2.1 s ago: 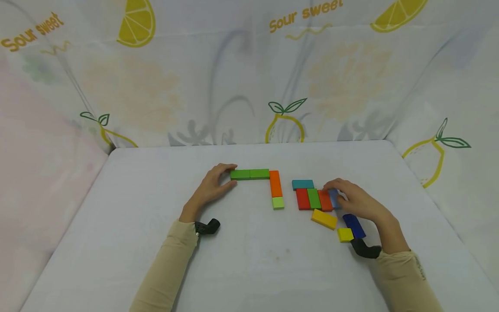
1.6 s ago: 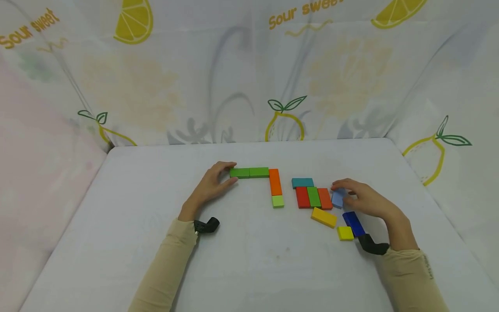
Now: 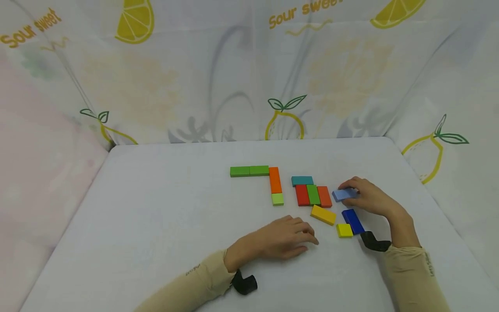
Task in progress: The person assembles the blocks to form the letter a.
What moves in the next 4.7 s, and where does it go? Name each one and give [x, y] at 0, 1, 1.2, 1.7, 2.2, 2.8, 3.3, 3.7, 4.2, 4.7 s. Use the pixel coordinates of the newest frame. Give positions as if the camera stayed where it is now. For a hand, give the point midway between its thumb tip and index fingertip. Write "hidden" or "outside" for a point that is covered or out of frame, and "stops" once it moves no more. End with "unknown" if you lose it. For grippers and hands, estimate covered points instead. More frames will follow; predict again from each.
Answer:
light blue rectangular block: [345, 195] [308, 192] [302, 194] [286, 197] [271, 198] [261, 200] stops
left hand: [308, 248] [232, 173] stops
right hand: [337, 197] [301, 196] [294, 198] [278, 200] [263, 201] [254, 202] [255, 203] [255, 202] [256, 202] [278, 196]

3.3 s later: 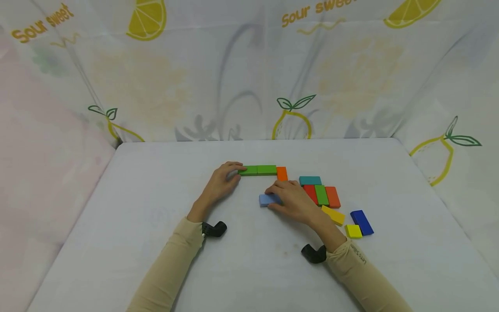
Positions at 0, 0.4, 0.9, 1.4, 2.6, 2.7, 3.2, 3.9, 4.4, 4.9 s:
teal rectangular block: [310, 180] [310, 180] [310, 180] [310, 180] [312, 180] [312, 180] [311, 180] [304, 179] [295, 178] [282, 180]
right hand: [263, 202] [263, 202] [265, 201] [287, 195] [337, 184] stops

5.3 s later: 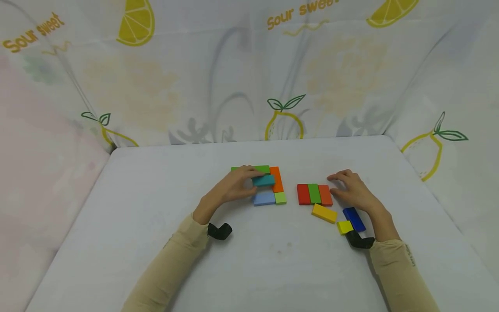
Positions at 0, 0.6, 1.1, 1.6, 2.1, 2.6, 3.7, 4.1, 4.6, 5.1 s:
teal rectangular block: [264, 181] [250, 187] [240, 194] [240, 200] stops
left hand: [256, 183] [242, 189] [232, 196] [231, 201] [233, 203] [234, 203] [242, 202] [235, 203] [231, 204] [230, 204]
right hand: [327, 186] [326, 186] [326, 186] [326, 186] [327, 186] [326, 186] [314, 185] [288, 199] [284, 199] [293, 200]

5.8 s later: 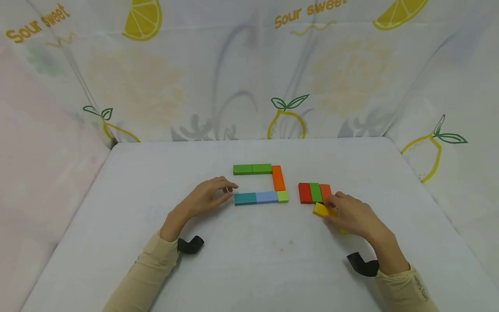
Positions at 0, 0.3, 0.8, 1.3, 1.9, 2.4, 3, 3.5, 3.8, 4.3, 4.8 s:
golden yellow rectangular block: [324, 211] [324, 212] [308, 217] [284, 221] [268, 227] [256, 226] [252, 226] [246, 224] [244, 222] [233, 216] [230, 210]
left hand: [230, 194] [230, 194] [242, 206] [263, 226] [269, 232] [256, 231] [251, 230] [245, 228] [242, 226] [231, 220] [228, 213]
right hand: [323, 215] [322, 216] [307, 220] [282, 227] [266, 230] [271, 230] [287, 219] [306, 207] [319, 200] [334, 201] [348, 206]

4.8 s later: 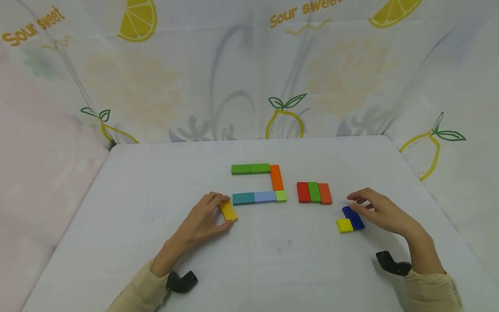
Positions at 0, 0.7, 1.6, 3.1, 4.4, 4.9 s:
dark blue rectangular block: [353, 218] [354, 218] [353, 215] [294, 231] [270, 230] [254, 233]
right hand: [346, 205] [355, 217] [352, 217] [292, 232] [265, 234] [249, 237]

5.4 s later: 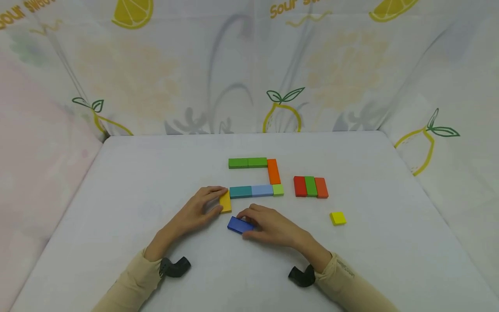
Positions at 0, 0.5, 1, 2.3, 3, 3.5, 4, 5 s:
red rectangular block: [300, 186] [300, 186] [300, 186] [300, 186] [300, 186] [301, 186] [299, 188] [297, 199]
right hand: [235, 230] [231, 227] [229, 225] [243, 212] [297, 182] [294, 186] [293, 188] [292, 200]

